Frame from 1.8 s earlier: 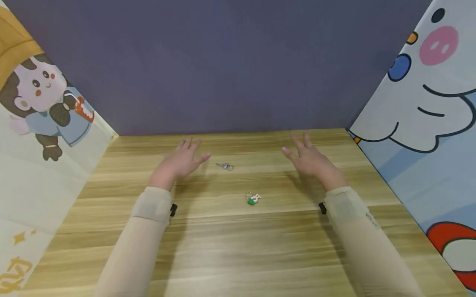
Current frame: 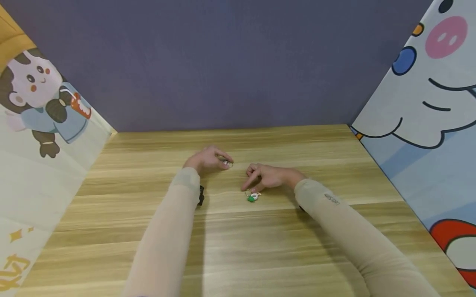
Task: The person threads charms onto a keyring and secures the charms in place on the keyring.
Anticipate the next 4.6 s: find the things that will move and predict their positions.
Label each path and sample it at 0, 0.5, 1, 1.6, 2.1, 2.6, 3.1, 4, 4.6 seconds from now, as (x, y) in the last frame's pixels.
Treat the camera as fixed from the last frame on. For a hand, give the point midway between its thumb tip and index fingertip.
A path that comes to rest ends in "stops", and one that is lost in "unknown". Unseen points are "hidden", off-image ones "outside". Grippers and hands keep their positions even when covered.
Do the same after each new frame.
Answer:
silver key with small ring: (226, 163) (223, 162) (220, 156) (217, 146) (229, 142) (232, 144) (232, 146) (240, 154) (243, 157)
green and white charm keychain: (253, 196) (254, 197) (253, 199) (258, 157) (266, 149) (267, 148) (266, 146) (255, 156) (254, 157)
left hand: (233, 165) (230, 166) (230, 164) (221, 138) (230, 135) (233, 137) (231, 137) (238, 146) (241, 150)
right hand: (247, 193) (250, 193) (251, 193) (259, 150) (261, 139) (261, 137) (260, 134) (246, 147) (244, 149)

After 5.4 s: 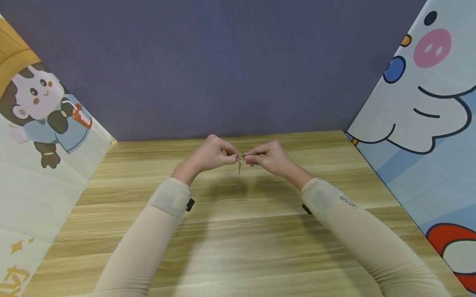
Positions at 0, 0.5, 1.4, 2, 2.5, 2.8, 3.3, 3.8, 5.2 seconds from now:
silver key with small ring: (239, 164) (241, 166) (239, 166) (236, 167) (238, 159) (241, 161) (241, 157) (239, 152) (239, 164)
right hand: (246, 159) (247, 162) (246, 161) (243, 160) (245, 156) (245, 156) (245, 152) (244, 146) (243, 159)

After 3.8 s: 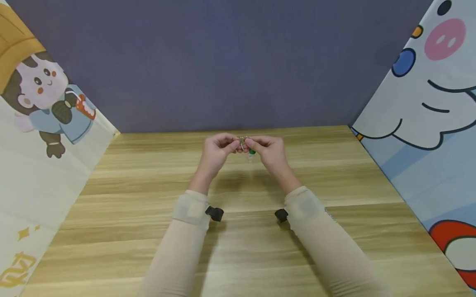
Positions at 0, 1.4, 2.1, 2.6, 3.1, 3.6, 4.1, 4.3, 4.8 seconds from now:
silver key with small ring: (242, 145) (241, 158) (240, 155) (243, 151) stops
green and white charm keychain: (251, 153) (251, 164) (248, 163) (253, 159) (253, 155) (255, 155) (255, 161) stops
left hand: (242, 142) (241, 153) (239, 151) (243, 145) stops
right hand: (246, 140) (246, 153) (246, 149) (247, 145) stops

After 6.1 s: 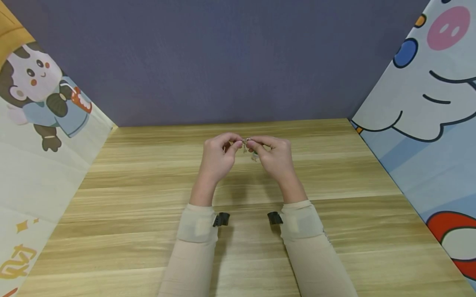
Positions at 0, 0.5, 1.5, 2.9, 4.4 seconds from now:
silver key with small ring: (245, 146) (243, 146) (246, 145) (240, 146) (232, 141)
green and white charm keychain: (254, 155) (254, 154) (258, 154) (251, 154) (258, 144)
left hand: (244, 141) (243, 141) (247, 139) (240, 141) (233, 141)

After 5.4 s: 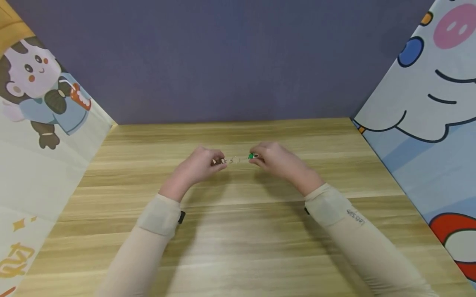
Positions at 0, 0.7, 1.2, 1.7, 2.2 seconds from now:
silver key with small ring: (222, 161) (220, 172) (220, 175) stops
green and white charm keychain: (252, 156) (249, 168) (250, 173) stops
left hand: (227, 164) (224, 175) stops
right hand: (251, 158) (249, 169) (249, 175) stops

